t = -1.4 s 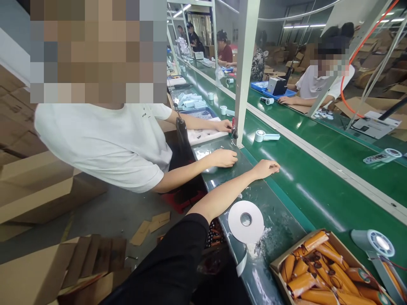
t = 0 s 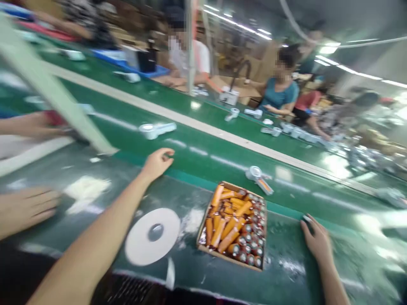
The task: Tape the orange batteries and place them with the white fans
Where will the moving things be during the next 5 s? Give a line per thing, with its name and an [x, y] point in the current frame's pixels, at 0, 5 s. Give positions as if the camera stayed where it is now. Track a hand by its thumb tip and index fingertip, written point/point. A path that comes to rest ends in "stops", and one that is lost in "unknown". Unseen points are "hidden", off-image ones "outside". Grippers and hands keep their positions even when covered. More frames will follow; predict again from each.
white tape roll: [153, 236] [158, 244]
right hand: [293, 215]/[294, 210] [300, 233]/[302, 232]

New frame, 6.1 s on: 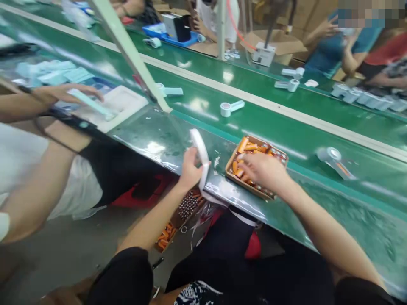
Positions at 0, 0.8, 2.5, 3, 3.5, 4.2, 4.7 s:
white tape roll: [200, 154] [210, 158] [253, 242] [182, 154] stops
orange battery: hidden [218, 130] [330, 158] [327, 190] [307, 152] hidden hidden
white handheld fan: [230, 108] [230, 108] [230, 108] [230, 108] [257, 125] [255, 128] [255, 123]
left hand: [208, 161]/[200, 148] [209, 170]/[216, 163] [233, 229]/[246, 223] [215, 141]/[215, 140] [249, 129]/[253, 127] [246, 127]/[245, 125] [208, 152]/[209, 149]
right hand: [239, 168]/[241, 168] [224, 155]/[232, 147] [300, 163]/[318, 156] [321, 191]/[333, 184] [304, 158]/[315, 149] [264, 136]/[263, 134] [261, 132]/[262, 137]

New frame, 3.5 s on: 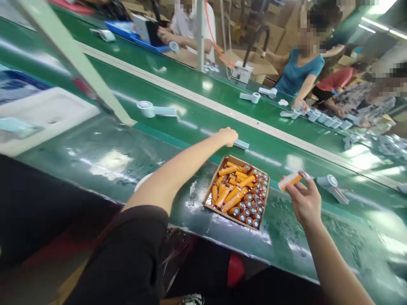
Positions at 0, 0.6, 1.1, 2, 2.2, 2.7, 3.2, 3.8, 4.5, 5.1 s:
white tape roll: [142, 182] [142, 182] [142, 182] [165, 186] [168, 178] [180, 177] [190, 184] [184, 191] [192, 211] [199, 212]
orange battery: [291, 180] hidden hidden [265, 184] stops
white handheld fan: [238, 143] [237, 148] [236, 140] [253, 169] stops
left hand: [230, 146]/[234, 144] [227, 146]/[226, 143] [182, 178]/[185, 172] [177, 206]/[180, 188] [181, 193]/[178, 176] [184, 194]/[184, 181] [188, 202]/[192, 188] [185, 210]/[188, 195] [183, 223]/[195, 215] [184, 226]/[201, 217]
right hand: [286, 183]/[294, 171] [246, 154]/[244, 151] [242, 148]/[243, 153] [173, 294]/[189, 289] [193, 262]/[205, 250] [231, 174]/[231, 168] [227, 183]/[226, 180] [230, 206]/[225, 198] [216, 218]/[220, 195] [221, 221]/[224, 205]

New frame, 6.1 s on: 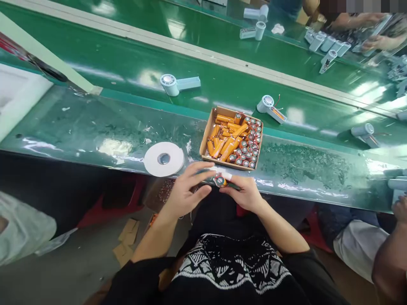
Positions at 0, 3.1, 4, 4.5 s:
white tape roll: [164, 159] [159, 155] [173, 140] [180, 143]
orange battery: [220, 180] [216, 103] stops
left hand: [207, 183]/[214, 173] [165, 174]/[169, 163] [188, 153]/[180, 141] [182, 159]/[185, 145]
right hand: [219, 188]/[216, 176] [265, 164]/[265, 162] [216, 147]/[219, 148] [222, 117]/[220, 116]

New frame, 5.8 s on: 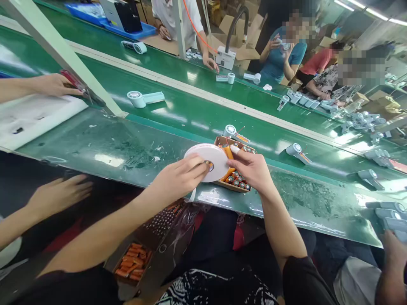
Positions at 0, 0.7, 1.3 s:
white tape roll: [206, 163] [219, 175] [218, 173]
orange battery: [228, 156] [255, 172] [258, 169]
left hand: [196, 173]/[214, 171] [218, 183]/[224, 178] [214, 186]/[224, 178]
right hand: [229, 161]/[227, 152] [253, 172]/[258, 166] [253, 172]/[259, 164]

